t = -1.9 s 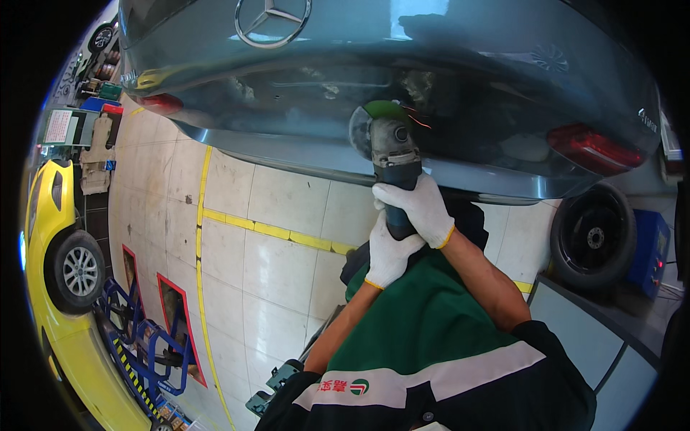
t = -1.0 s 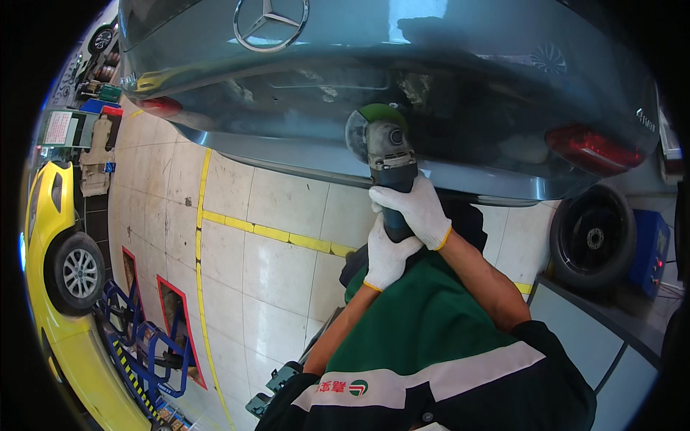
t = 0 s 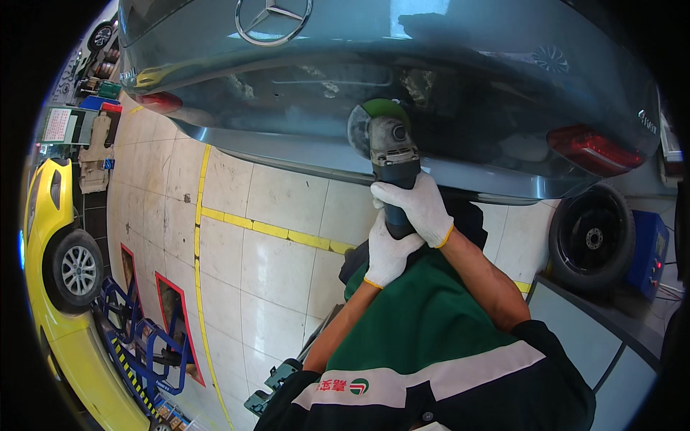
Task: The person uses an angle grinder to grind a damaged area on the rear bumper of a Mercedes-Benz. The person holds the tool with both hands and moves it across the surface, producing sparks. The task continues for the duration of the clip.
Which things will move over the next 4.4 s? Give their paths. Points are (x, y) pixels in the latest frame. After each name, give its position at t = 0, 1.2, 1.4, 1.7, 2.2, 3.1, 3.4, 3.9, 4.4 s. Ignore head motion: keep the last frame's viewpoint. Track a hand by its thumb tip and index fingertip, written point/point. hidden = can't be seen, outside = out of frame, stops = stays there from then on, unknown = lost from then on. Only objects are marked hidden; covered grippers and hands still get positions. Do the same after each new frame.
angle grinder with green disc: (395, 161) (396, 160) (395, 160) (395, 160) (394, 161) (393, 163) (395, 162) (378, 180) (389, 175)
left hand: (423, 233)/(404, 211) (424, 234)/(406, 209) (424, 233)/(407, 208) (423, 233)/(405, 210) (423, 234)/(406, 210) (423, 235)/(407, 212) (424, 236)/(407, 212) (414, 254)/(399, 224) (430, 247)/(418, 220)
right hand: (375, 190)/(381, 189) (376, 189)/(382, 188) (376, 190)/(380, 189) (375, 189)/(381, 188) (374, 190)/(380, 191) (375, 192)/(380, 190) (375, 191)/(381, 191) (362, 217)/(371, 201) (376, 215)/(379, 197)

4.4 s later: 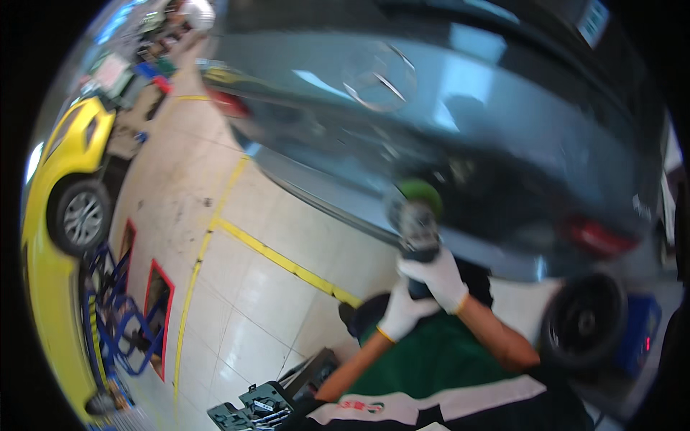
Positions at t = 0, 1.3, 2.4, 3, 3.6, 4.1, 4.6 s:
left hand: (439, 305)/(433, 280) (425, 298)/(419, 278) (430, 292)/(425, 274) stops
right hand: (402, 266)/(407, 253) (400, 252)/(401, 250) (406, 242)/(408, 246) stops

